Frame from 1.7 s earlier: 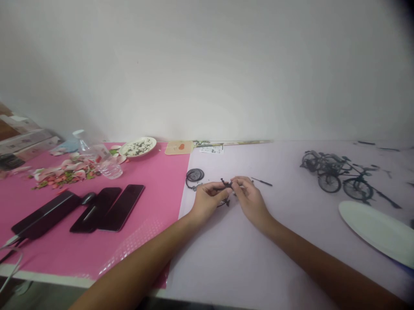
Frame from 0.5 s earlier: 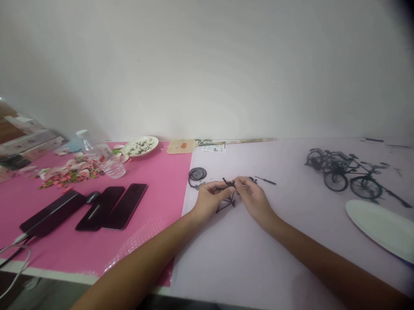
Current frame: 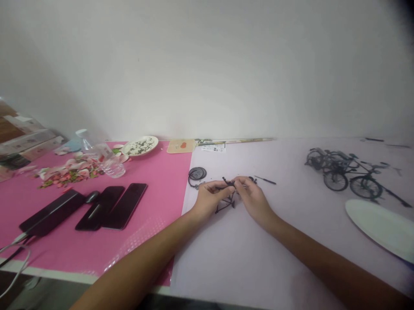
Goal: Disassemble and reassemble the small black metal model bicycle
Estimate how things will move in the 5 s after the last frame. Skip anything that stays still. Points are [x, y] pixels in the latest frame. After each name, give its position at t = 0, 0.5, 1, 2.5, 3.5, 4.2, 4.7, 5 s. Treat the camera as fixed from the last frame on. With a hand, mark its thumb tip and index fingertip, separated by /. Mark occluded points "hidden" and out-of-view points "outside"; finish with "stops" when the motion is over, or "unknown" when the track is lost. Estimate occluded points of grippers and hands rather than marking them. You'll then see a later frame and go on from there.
left hand: [235, 188]/[232, 187] [236, 190]/[233, 186] [235, 188]/[232, 186] [232, 187]/[231, 183] [231, 185]/[229, 185] [227, 181]/[223, 182] stops
right hand: [236, 180]/[233, 184] [236, 181]/[233, 184] [235, 182]/[233, 184] [235, 183]/[233, 184] [237, 180]/[233, 184] [215, 225]/[212, 228] [211, 226]/[211, 228] [214, 225]/[216, 226]

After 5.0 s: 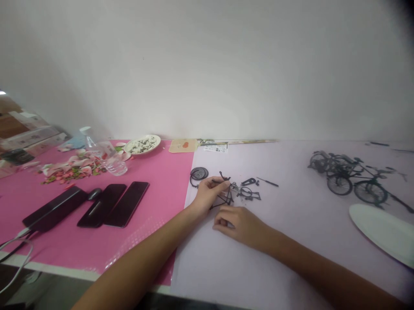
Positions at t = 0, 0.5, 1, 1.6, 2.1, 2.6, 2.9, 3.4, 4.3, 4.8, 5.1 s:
black model bicycle frame: [224, 193] [224, 193] [224, 193] [223, 192] [223, 190] [226, 193] [226, 195] [228, 197] [229, 200] [226, 197] [227, 196]
left hand: [231, 183]/[226, 183] [232, 183]/[226, 183] [232, 183]/[227, 183] [229, 182]/[224, 182] [231, 183]/[226, 183] [234, 186]/[230, 183] [235, 188]/[232, 183] [237, 190]/[233, 186] [236, 190]/[233, 190] [236, 190]/[232, 185] [236, 189]/[233, 184]
right hand: [215, 226]/[217, 227] [225, 227]/[221, 230] [221, 225]/[218, 231] [219, 222]/[219, 228] [226, 206]/[224, 212] [239, 181]/[237, 183] [238, 182]/[236, 184] stops

